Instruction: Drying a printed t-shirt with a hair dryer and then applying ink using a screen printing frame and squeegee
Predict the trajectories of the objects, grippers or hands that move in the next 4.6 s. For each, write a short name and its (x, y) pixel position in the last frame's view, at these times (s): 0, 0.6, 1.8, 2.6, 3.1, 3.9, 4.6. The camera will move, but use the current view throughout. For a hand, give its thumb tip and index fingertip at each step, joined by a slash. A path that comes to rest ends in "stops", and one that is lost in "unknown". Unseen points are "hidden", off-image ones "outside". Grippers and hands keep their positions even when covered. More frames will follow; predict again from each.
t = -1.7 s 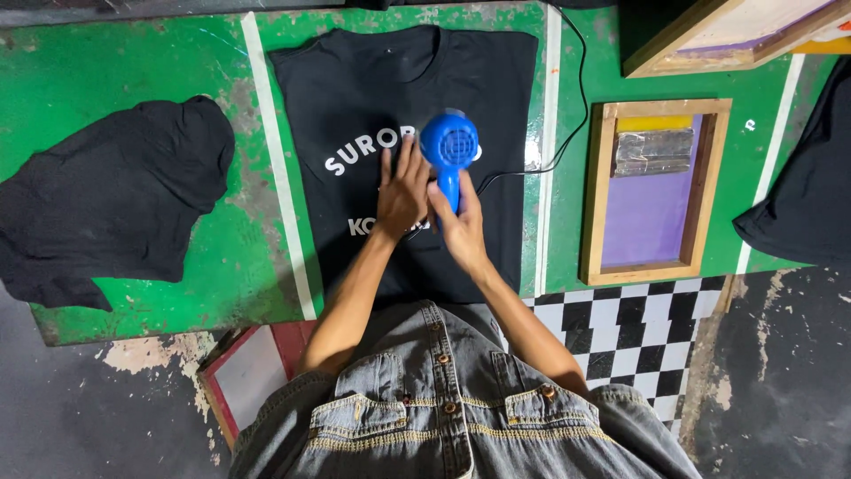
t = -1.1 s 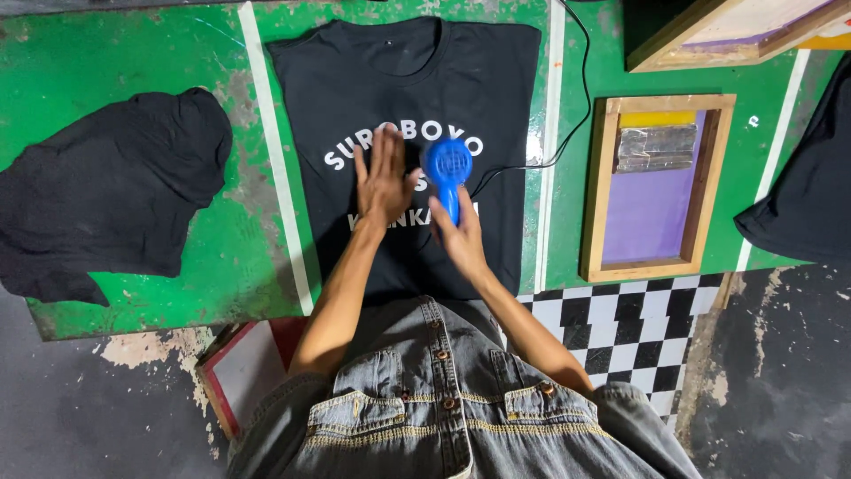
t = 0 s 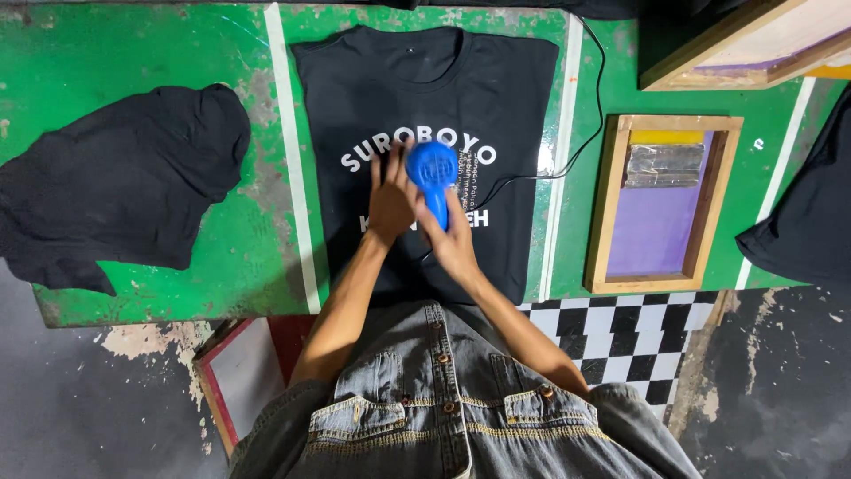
blue and white hair dryer: (432, 173) (433, 195) (446, 240) (400, 193) (413, 182) (431, 239) (390, 179)
left hand: (422, 191)/(416, 150) (398, 169)/(378, 133) (383, 170)/(359, 135) (386, 191)/(366, 154) (396, 184)/(375, 152) (378, 178)/(350, 146) (394, 208)/(387, 171)
right hand: (419, 204)/(424, 204) (421, 226)/(423, 221) (433, 268)/(435, 266) (384, 230)/(392, 228) (399, 219)/(404, 215) (419, 271)/(419, 266) (379, 223)/(386, 217)

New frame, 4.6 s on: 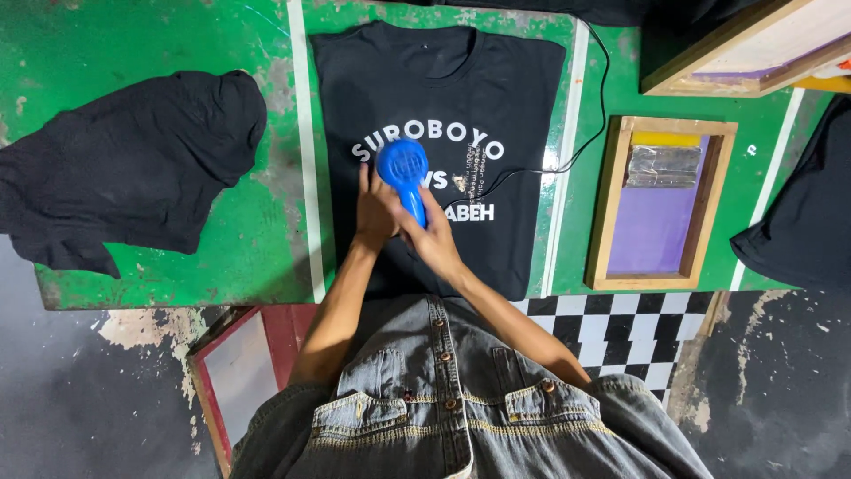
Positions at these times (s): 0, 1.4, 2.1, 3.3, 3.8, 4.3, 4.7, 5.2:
blue and white hair dryer: (403, 170) (525, 168) (620, 71) (636, 24) stops
left hand: (403, 203)/(398, 166) (471, 238)/(462, 228) (583, 126)/(578, 114) (602, 132)/(599, 102) (575, 270)/(575, 253) (623, 275)/(623, 264) (613, 228)/(606, 216) (612, 198)/(595, 173)
right hand: (393, 208)/(399, 204) (511, 198)/(525, 186) (609, 104)/(625, 91) (612, 189)/(633, 171) (594, 270)/(604, 252) (641, 279)/(645, 266) (686, 240)/(692, 230) (673, 207)/(690, 194)

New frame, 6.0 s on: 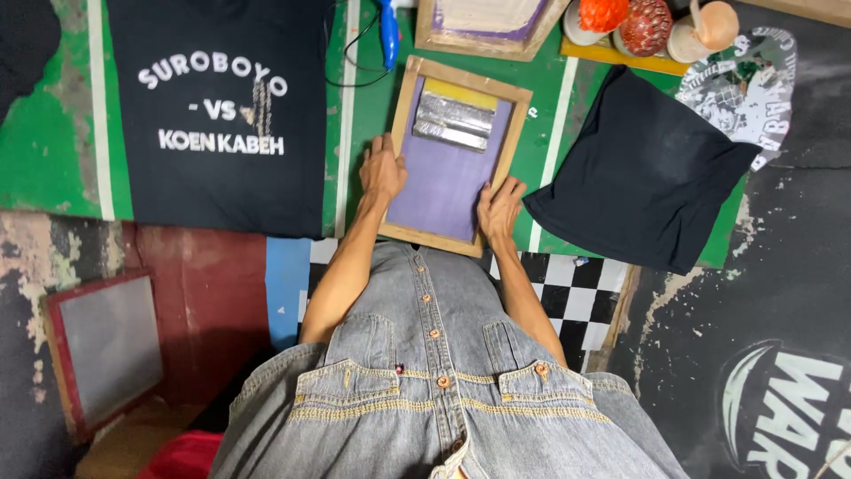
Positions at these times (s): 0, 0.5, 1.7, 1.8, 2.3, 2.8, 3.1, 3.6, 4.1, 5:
wooden screen printing frame with purple mesh: (452, 157) (344, 156) (234, 124) (233, 123) (231, 123) (216, 120) stops
taped squeegee with yellow blade: (455, 116) (455, 116) (455, 116) (455, 116) (455, 116) (254, 88) (253, 98) (264, 91) (244, 207) (240, 162)
left hand: (402, 159)/(388, 138) (293, 158)/(278, 139) (184, 130)/(170, 114) (183, 129)/(168, 113) (182, 128)/(167, 112) (214, 111)/(218, 70) (217, 99)/(223, 63) (236, 88)/(236, 63) (214, 201)/(215, 178) (198, 135)/(200, 124)
right hand: (487, 186)/(501, 180) (378, 181)/(396, 171) (263, 132)/(286, 127) (263, 132)/(286, 127) (259, 129)/(283, 126) (254, 127)/(262, 99) (260, 130)/(265, 103) (259, 130)/(262, 102) stops

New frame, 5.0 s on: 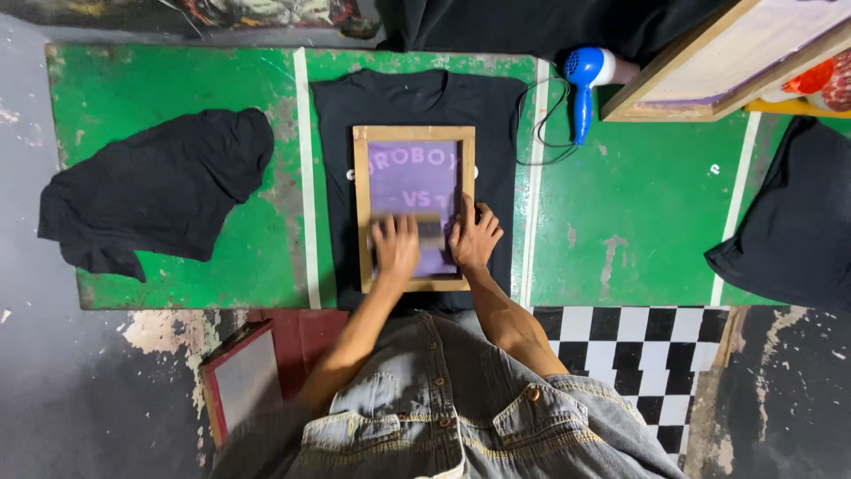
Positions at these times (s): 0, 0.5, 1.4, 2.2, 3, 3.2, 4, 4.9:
taped squeegee with yellow blade: (406, 233) (410, 189) (409, 242) (409, 262) (402, 194) (405, 265) (404, 170) (407, 193)
left hand: (407, 225)/(409, 215) (415, 200)/(413, 195) (413, 245)/(411, 234) (409, 257)/(411, 242) (407, 194)/(407, 181) (407, 257)/(408, 245) (409, 172)/(411, 151) (399, 273)/(389, 248)
right hand: (457, 216)/(465, 191) (457, 219)/(465, 195) (457, 220)/(465, 195) (457, 219)/(465, 195) (455, 220)/(462, 195) (453, 220)/(461, 195) (452, 222)/(460, 197) (447, 236)/(460, 210)

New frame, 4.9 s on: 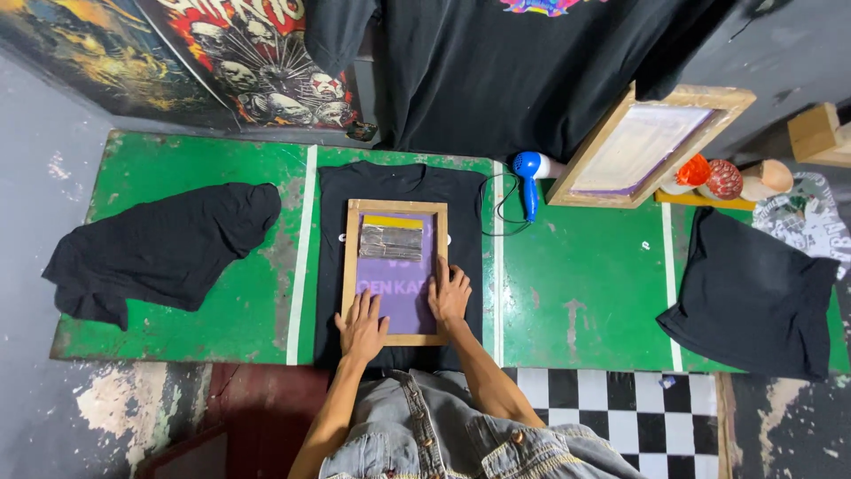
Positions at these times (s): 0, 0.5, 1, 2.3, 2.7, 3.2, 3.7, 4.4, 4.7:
taped squeegee with yellow blade: (391, 238) (391, 238) (391, 238) (391, 238) (391, 238) (391, 238) (399, 228) (399, 220) (398, 306)
left hand: (387, 319)/(378, 298) (392, 347)/(379, 326) (389, 352)/(381, 337) (388, 344)/(383, 331) (389, 351)/(386, 338) (394, 340)/(388, 325) (394, 259)/(410, 231) (406, 243)/(408, 221) (403, 324)/(406, 302)
right hand: (430, 282)/(440, 259) (431, 350)/(436, 321) (442, 351)/(445, 333) (446, 348)/(447, 329) (447, 352)/(448, 338) (437, 339)/(446, 322) (443, 285)/(450, 266) stops

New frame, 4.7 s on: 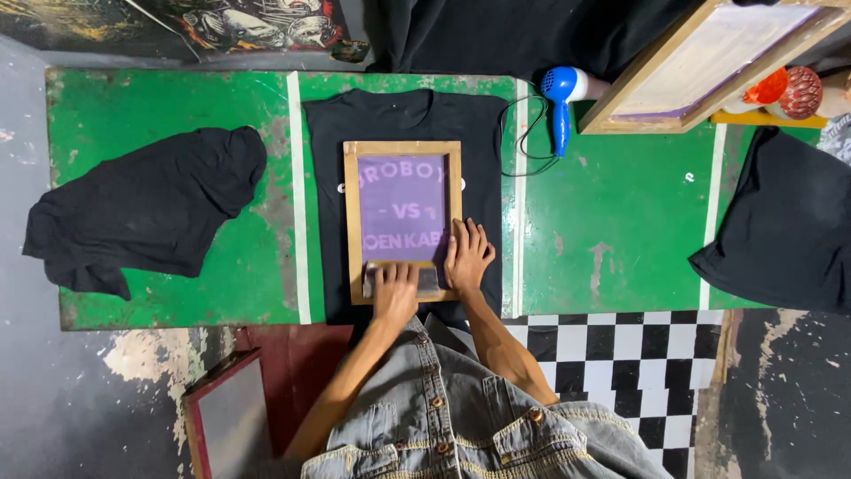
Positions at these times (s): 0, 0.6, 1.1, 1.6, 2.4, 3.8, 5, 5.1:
taped squeegee with yellow blade: (402, 278) (401, 176) (399, 277) (400, 191) (399, 279) (396, 183) stops
left hand: (409, 282)/(413, 260) (410, 184)/(414, 169) (406, 275)/(408, 261) (410, 202)/(413, 187) (411, 286)/(412, 271) (408, 199)/(411, 174) stops

